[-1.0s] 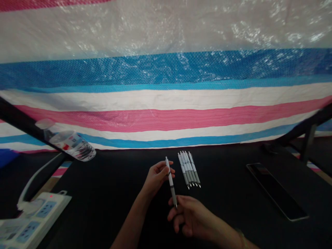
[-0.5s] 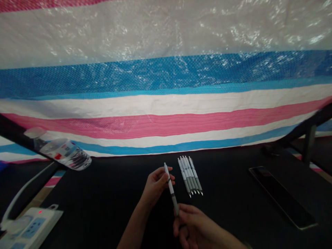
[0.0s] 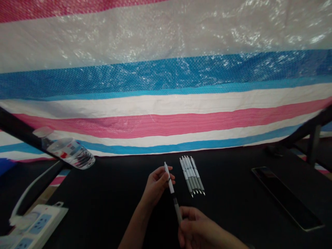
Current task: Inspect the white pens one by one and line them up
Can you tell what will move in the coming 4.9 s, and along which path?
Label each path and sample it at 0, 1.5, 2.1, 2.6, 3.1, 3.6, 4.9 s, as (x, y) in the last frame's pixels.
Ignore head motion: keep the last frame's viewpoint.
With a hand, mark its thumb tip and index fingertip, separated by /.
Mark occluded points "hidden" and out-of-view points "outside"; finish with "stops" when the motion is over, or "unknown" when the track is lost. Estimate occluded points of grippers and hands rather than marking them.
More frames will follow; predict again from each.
left hand: (169, 173)/(171, 169) (172, 179)/(171, 178) (172, 178)/(172, 176) (172, 178)/(172, 176) (172, 178)/(174, 175) (174, 180)/(174, 178) (172, 174)/(167, 165)
right hand: (178, 225)/(175, 221) (180, 211)/(178, 220) (179, 213)/(174, 217) (180, 211)/(176, 222) (180, 213)/(179, 224) (180, 212)/(181, 225) (182, 221)/(177, 224)

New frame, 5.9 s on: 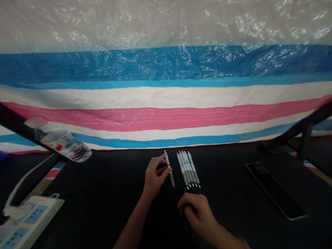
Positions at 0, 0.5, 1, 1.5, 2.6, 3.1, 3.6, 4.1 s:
white pen with gray grip: (183, 171) (182, 170) (187, 177) (168, 184) (172, 186) stops
left hand: (170, 169)/(167, 155) (175, 174)/(180, 171) (173, 170)/(174, 163) (167, 167)/(167, 160) (171, 170)/(172, 165) stops
right hand: (186, 208)/(179, 212) (184, 188)/(179, 185) (193, 190)/(186, 187) (181, 212)/(175, 199) (176, 201)/(170, 206) (177, 205)/(172, 204) (177, 202)/(171, 203) (178, 199)/(171, 208)

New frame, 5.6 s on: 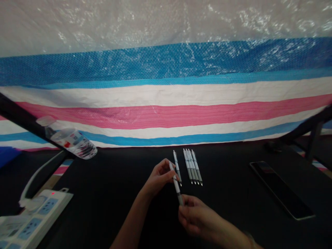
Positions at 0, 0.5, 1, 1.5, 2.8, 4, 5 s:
white pen with gray grip: (177, 187) (176, 185) (175, 184) (175, 183) (174, 179) (172, 178) (173, 169)
left hand: (176, 172)/(174, 169) (174, 169)/(174, 166) (173, 168)/(173, 164) (172, 167)/(173, 164) (172, 164)/(168, 156) (169, 162)/(164, 155) (170, 163)/(166, 152)
right hand: (178, 208)/(182, 208) (178, 202)/(177, 206) (180, 198)/(177, 208) (181, 196)/(176, 208) (184, 187)/(175, 191) (181, 201)/(176, 204) (188, 216)/(179, 221)

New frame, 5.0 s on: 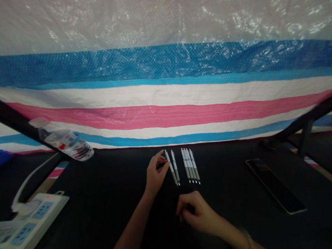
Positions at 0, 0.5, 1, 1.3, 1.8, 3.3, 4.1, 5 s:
white pen with gray grip: (186, 166) (186, 166) (186, 167) (185, 168) (191, 180) (172, 187) (174, 186) (173, 184)
left hand: (168, 163)/(164, 152) (170, 168)/(173, 158) (159, 161)/(154, 153) (159, 162)/(154, 154) (159, 162)/(154, 154) (171, 174)/(169, 175) (170, 172)/(172, 173) (170, 171)/(173, 180)
right hand: (186, 214)/(178, 220) (190, 186)/(179, 175) (184, 186)/(182, 189) (185, 185)/(181, 185) (195, 190)/(187, 184) (175, 205)/(172, 225) (177, 201)/(172, 217) (174, 195)/(179, 211)

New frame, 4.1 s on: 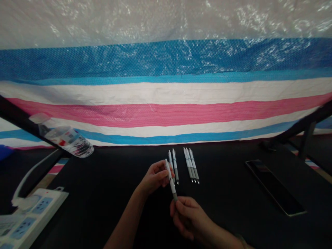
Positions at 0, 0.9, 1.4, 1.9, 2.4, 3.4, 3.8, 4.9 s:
white pen with gray grip: (172, 185) (171, 183) (170, 182) (169, 182) (170, 183) (167, 183) (164, 181) (170, 186)
left hand: (169, 171)/(171, 172) (169, 170)/(172, 179) (166, 163)/(169, 174) (166, 163)/(168, 174) (166, 163)/(168, 174) (160, 158)/(163, 168) (153, 154)/(157, 162) (168, 175)/(168, 177)
right hand: (175, 200)/(170, 215) (173, 194)/(178, 210) (176, 194)/(169, 203) (176, 195)/(171, 201) (177, 197)/(170, 202) (175, 213)/(176, 209) (175, 218)/(175, 210) (175, 198)/(170, 211)

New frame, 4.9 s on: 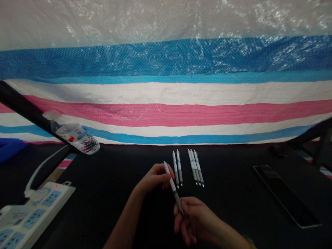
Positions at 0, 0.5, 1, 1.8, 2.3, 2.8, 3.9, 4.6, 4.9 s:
white pen with gray grip: (174, 187) (174, 184) (173, 184) (173, 184) (173, 184) (173, 184) (175, 180) (172, 178) (172, 175)
left hand: (172, 176)/(172, 178) (172, 173)/(172, 176) (171, 173)/(171, 176) (171, 172)/(171, 175) (172, 172)/(171, 175) (172, 173)/(171, 176) (173, 174)/(174, 176) (174, 167)/(169, 156) (173, 165)/(169, 153)
right hand: (180, 200)/(174, 213) (181, 194)/(174, 210) (182, 193)/(173, 207) (182, 193)/(174, 204) (181, 195)/(175, 203) (178, 202)/(178, 207) (183, 190)/(181, 206) (184, 189)/(179, 193) (183, 189)/(178, 195)

